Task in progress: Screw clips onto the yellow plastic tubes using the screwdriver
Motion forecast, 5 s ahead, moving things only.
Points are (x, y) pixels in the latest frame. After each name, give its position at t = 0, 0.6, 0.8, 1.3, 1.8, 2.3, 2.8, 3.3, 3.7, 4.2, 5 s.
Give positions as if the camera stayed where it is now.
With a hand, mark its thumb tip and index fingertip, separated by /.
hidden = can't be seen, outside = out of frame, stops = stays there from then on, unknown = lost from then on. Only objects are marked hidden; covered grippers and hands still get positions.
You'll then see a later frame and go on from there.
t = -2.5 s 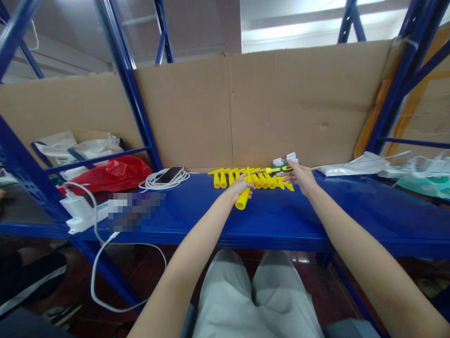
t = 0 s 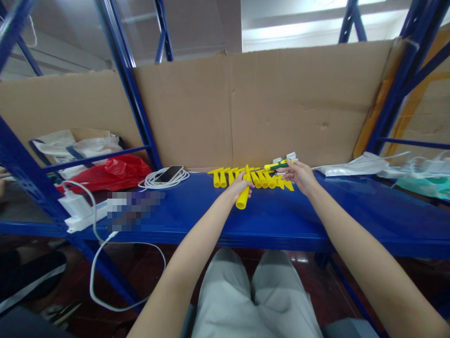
green and yellow screwdriver: (274, 166) (275, 166) (275, 167) (275, 165) (276, 168) (277, 169) (278, 168) (280, 166) (277, 176) (272, 182) (267, 196)
right hand: (285, 160)/(286, 164) (285, 155)/(285, 164) (285, 157)/(285, 164) (285, 156)/(286, 164) (285, 156)/(288, 167) (286, 157)/(288, 168) (288, 158)/(290, 168) (293, 158)/(292, 165) (285, 167)/(286, 171) (278, 175)/(276, 179) (268, 185)/(269, 185)

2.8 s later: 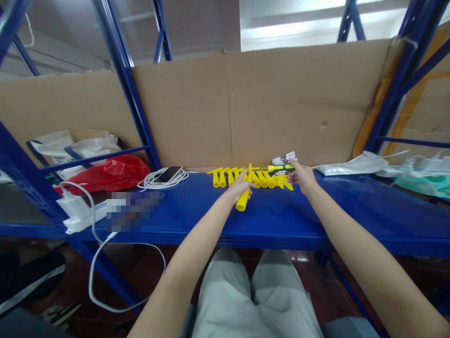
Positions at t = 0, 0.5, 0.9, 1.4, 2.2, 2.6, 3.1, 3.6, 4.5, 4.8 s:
green and yellow screwdriver: (278, 167) (280, 166) (276, 175) (272, 182) (267, 196) (266, 196) (277, 189) stops
left hand: (254, 187)/(248, 169) (251, 180)/(242, 163) (250, 182)/(239, 167) (251, 183)/(239, 170) (251, 183)/(242, 171) (255, 182)/(248, 174) (252, 185)/(250, 176) (253, 188)/(250, 177) (247, 178)/(246, 173) (244, 173)/(248, 171)
right hand: (288, 157)/(289, 167) (293, 158)/(291, 164) (284, 166)/(285, 171) (278, 174)/(275, 178) (268, 185)/(268, 184) (266, 201)/(263, 197) (281, 191)/(277, 188) (281, 190)/(277, 188) (278, 186)/(276, 187) (280, 184)/(278, 185)

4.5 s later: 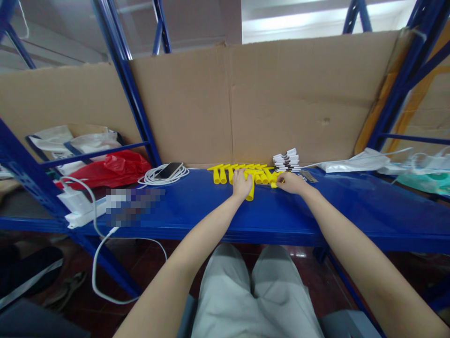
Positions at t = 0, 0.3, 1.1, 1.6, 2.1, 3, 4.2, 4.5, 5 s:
yellow plastic scraper handle: (251, 190) (247, 188) (247, 188) (247, 188) (247, 188) (247, 188) (247, 181) (243, 174) (232, 173)
black and white card sleeve: (291, 150) (291, 150) (288, 153) (286, 154) (286, 157) (298, 158) (281, 151) (278, 148) (264, 157)
left hand: (248, 175)/(246, 169) (244, 169)/(248, 168) (251, 176)/(254, 175) (255, 178)/(258, 178) (257, 179)/(261, 178) (246, 173)/(252, 173) (253, 178)/(252, 173) (247, 170)/(247, 170) (228, 163)/(230, 162)
right hand: (278, 183)/(276, 184) (280, 181)/(278, 182) (285, 158)/(291, 149) (283, 152)/(288, 147) (288, 153)/(294, 148) (303, 158)/(307, 154) (284, 162)/(289, 158) (279, 162)/(284, 159) (272, 165)/(275, 163)

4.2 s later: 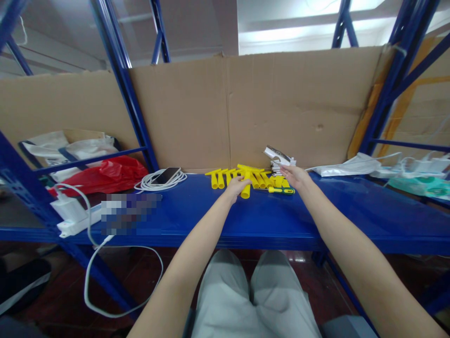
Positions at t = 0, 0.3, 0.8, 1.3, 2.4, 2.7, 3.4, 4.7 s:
yellow plastic scraper handle: (246, 186) (241, 180) (231, 178) (221, 179) (256, 184) (262, 192) (268, 197) (273, 201)
black and white card sleeve: (278, 156) (275, 154) (262, 162) (260, 164) (250, 176) (251, 173) (251, 174) (247, 183)
left hand: (251, 182)/(250, 178) (245, 175)/(245, 175) (226, 168)/(228, 167) (219, 172)/(218, 170) (244, 172)/(243, 173) (245, 175)/(245, 175) (234, 168)/(243, 174) (237, 180)/(237, 174)
right hand: (281, 167)/(286, 163) (277, 167)/(281, 164) (269, 170)/(273, 168) (269, 169)/(272, 168) (258, 174)/(263, 174) (258, 173)/(264, 172) (263, 177)/(266, 176) (252, 192)/(247, 189)

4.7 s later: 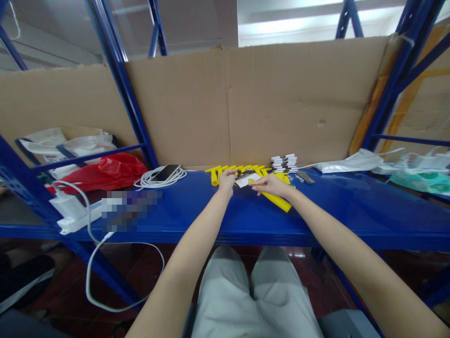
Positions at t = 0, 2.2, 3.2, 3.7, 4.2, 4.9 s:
yellow plastic scraper handle: (273, 197) hidden (393, 189) stops
black and white card sleeve: (247, 179) hidden (359, 176) stops
yellow plastic scraper handle: (214, 177) (214, 177) (213, 174) hidden hidden (210, 157)
left hand: (237, 177)/(237, 171) (254, 180)/(255, 180) (219, 180)/(210, 176) unknown

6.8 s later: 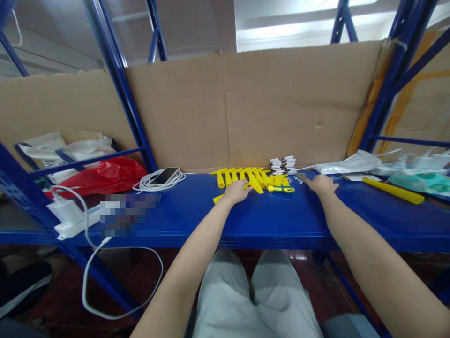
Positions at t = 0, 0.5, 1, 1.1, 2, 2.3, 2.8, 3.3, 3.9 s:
flat metal blade: (304, 177) (303, 175) (262, 171) (258, 173) (255, 176) (256, 176) (257, 178) stops
left hand: (250, 187)/(248, 185) (251, 187)/(248, 185) (251, 186)/(248, 184) (251, 185)/(249, 183) (249, 182)/(248, 179) (249, 183)/(248, 179) (251, 183)/(250, 180) (251, 184)/(251, 174) (252, 185)/(256, 177)
right hand: (304, 177)/(314, 181) (309, 175)/(309, 176) (272, 171)/(274, 175) (268, 174)/(270, 177) (262, 182)/(266, 187) (262, 182)/(266, 187) (263, 183)/(262, 187) stops

